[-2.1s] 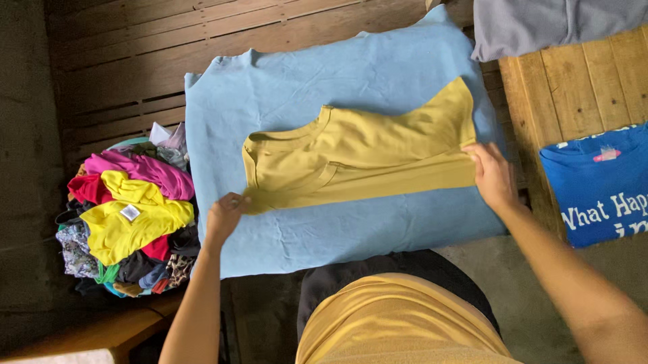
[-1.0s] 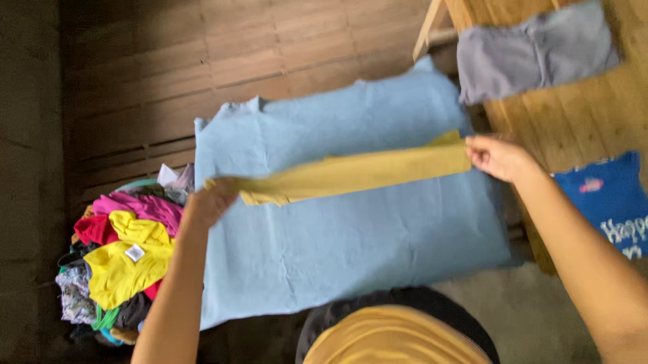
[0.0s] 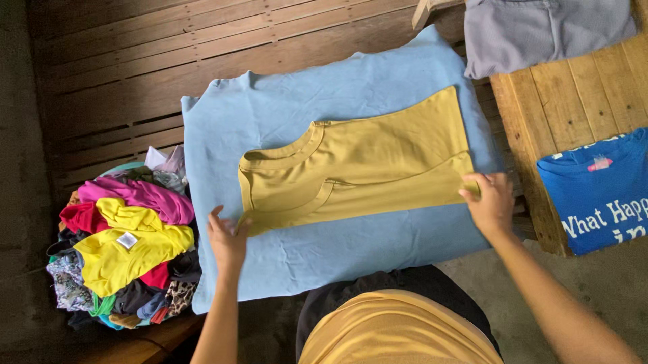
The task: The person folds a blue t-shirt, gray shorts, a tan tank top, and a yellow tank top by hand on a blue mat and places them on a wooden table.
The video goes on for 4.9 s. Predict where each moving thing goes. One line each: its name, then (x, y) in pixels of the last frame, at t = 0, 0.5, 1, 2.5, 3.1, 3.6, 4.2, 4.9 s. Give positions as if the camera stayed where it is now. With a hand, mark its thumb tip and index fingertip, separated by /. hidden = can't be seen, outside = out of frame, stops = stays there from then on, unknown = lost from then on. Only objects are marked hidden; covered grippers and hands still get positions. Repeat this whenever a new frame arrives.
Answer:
mustard tan tank top: (356, 167) (362, 163) (362, 164) (353, 183) (325, 189) (325, 185) (319, 188) (276, 193)
left hand: (246, 223)/(227, 210) (294, 190)/(296, 177) (245, 149)/(242, 148) (333, 209)/(343, 179) (331, 215)/(339, 195) (260, 165)/(247, 134) (250, 231)/(244, 179) (251, 220)/(240, 186)
right hand: (460, 191)/(465, 175) (395, 201)/(393, 174) (445, 102)/(443, 88) (453, 170)/(471, 160) (347, 184)/(357, 162) (337, 191)/(344, 159) (383, 184)/(407, 168) (305, 185)/(305, 172)

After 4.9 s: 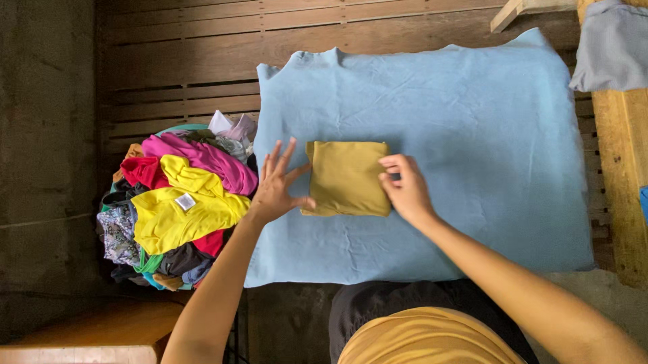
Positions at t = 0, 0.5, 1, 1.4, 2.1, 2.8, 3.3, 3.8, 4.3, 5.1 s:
mustard tan tank top: (347, 178) (344, 175) (365, 181) (587, 226) outside outside hidden hidden hidden outside
bright yellow tank top: (185, 209) (185, 209) (185, 209) (185, 209) (185, 209) (185, 209) (185, 209) (185, 209) (219, 185) (511, 194)
left hand: (316, 203)/(309, 165) (318, 166)/(308, 165) (367, 158)/(400, 149) (463, 212)/(477, 193) outside outside (420, 205)/(415, 181) (266, 206)/(249, 193) (267, 188)/(260, 181) (537, 167)/(539, 163)
right hand: (381, 174)/(383, 160) (358, 179)/(366, 144) (368, 188)/(386, 183) (499, 231)/(496, 206) outside outside (482, 193)/(478, 170) (351, 204)/(329, 160) (325, 197)/(327, 165) (554, 157)/(529, 152)

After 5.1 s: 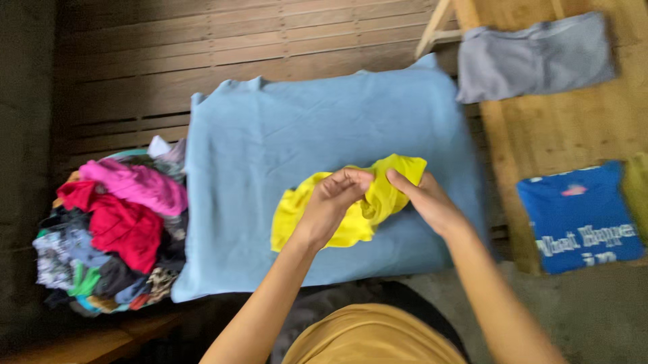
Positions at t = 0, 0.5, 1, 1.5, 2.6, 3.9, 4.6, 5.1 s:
bright yellow tank top: (349, 205) (382, 148) (356, 191) (345, 183) (330, 199) (336, 176) (358, 222) (360, 195)
left hand: (366, 182)/(373, 178) (328, 133)/(313, 92) (294, 195)/(299, 192) (361, 188)/(346, 170) (322, 185)/(324, 165) (320, 204)/(335, 154) (331, 183)/(331, 178) (354, 193)/(351, 171)
right hand: (391, 175)/(380, 171) (487, 128)/(485, 108) (430, 226)/(415, 222) (356, 191)/(358, 184) (348, 179)/(343, 162) (366, 190)/(375, 163) (375, 204)/(375, 176) (383, 180)/(371, 180)

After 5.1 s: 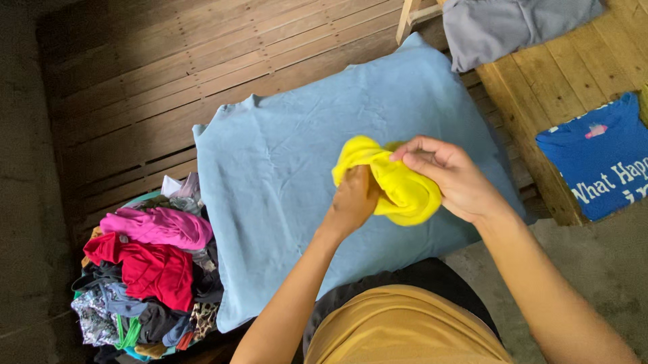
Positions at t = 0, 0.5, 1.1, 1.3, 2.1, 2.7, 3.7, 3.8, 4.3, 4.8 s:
bright yellow tank top: (391, 182) (398, 191) (367, 187) (367, 192) (391, 153) (410, 160) (387, 165) (386, 176) (401, 177) (381, 171)
left hand: (382, 182)/(373, 163) (398, 186)/(407, 170) (334, 168)/(361, 158) (340, 178)/(354, 166) (310, 192)/(327, 162) (406, 226)/(386, 143) (337, 160)/(270, 122) (372, 162)/(341, 122) (370, 124)/(364, 102) (327, 136)/(332, 124)
right hand: (411, 160)/(400, 163) (410, 176)/(396, 166) (423, 172)/(421, 144) (419, 174)/(417, 172) (378, 196)/(371, 165) (417, 152)/(430, 142) (393, 137)/(374, 104) (372, 146)/(359, 109) (374, 141)/(372, 114) (389, 127)/(391, 125)

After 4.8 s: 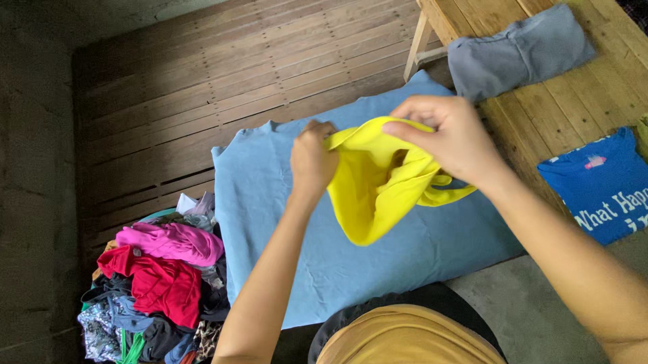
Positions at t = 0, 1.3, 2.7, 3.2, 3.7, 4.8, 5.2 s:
bright yellow tank top: (381, 174) (425, 179) (225, 122) (403, 169) (395, 162) (389, 167) (389, 211)
left hand: (333, 146)/(338, 136) (385, 177)/(386, 152) (73, 127)/outside (512, 263)/(533, 244) (311, 183)/(297, 181) (250, 148)/(265, 148) (268, 183)/(267, 166)
right hand: (388, 130)/(389, 129) (387, 133)/(386, 122) outside (508, 95)/(507, 75) (500, 231)/(514, 221) (562, 192)/(571, 174) (502, 163)/(494, 146)

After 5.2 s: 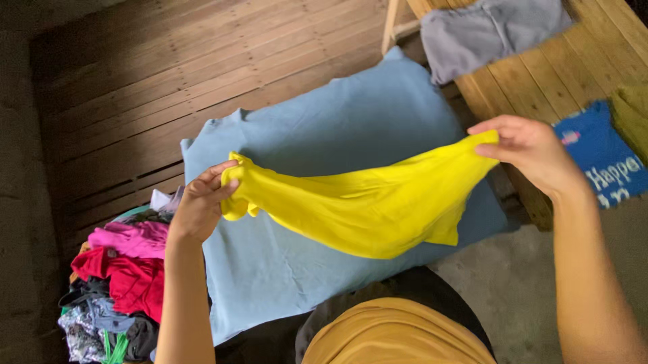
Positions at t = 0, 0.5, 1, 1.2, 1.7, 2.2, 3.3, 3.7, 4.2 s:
bright yellow tank top: (364, 205) (346, 155) (342, 139) (336, 138) (310, 122) (333, 159) (320, 157) (328, 164) (324, 152)
left hand: (235, 182)/(235, 162) (207, 177)/(203, 163) (157, 176)/(152, 170) (169, 134)/(170, 135) (221, 200)/(224, 188) (274, 239)/(277, 231) (295, 214)/(281, 182) (263, 152)/(250, 140) (270, 134)/(258, 121)
right hand: (481, 152)/(473, 133) (486, 93)/(488, 72) (510, 80)/(504, 62) (469, 37)/(467, 39) (471, 88)/(466, 83) (469, 171)/(464, 164) (402, 146)/(404, 116) (394, 88)/(393, 75) (375, 87)/(379, 65)

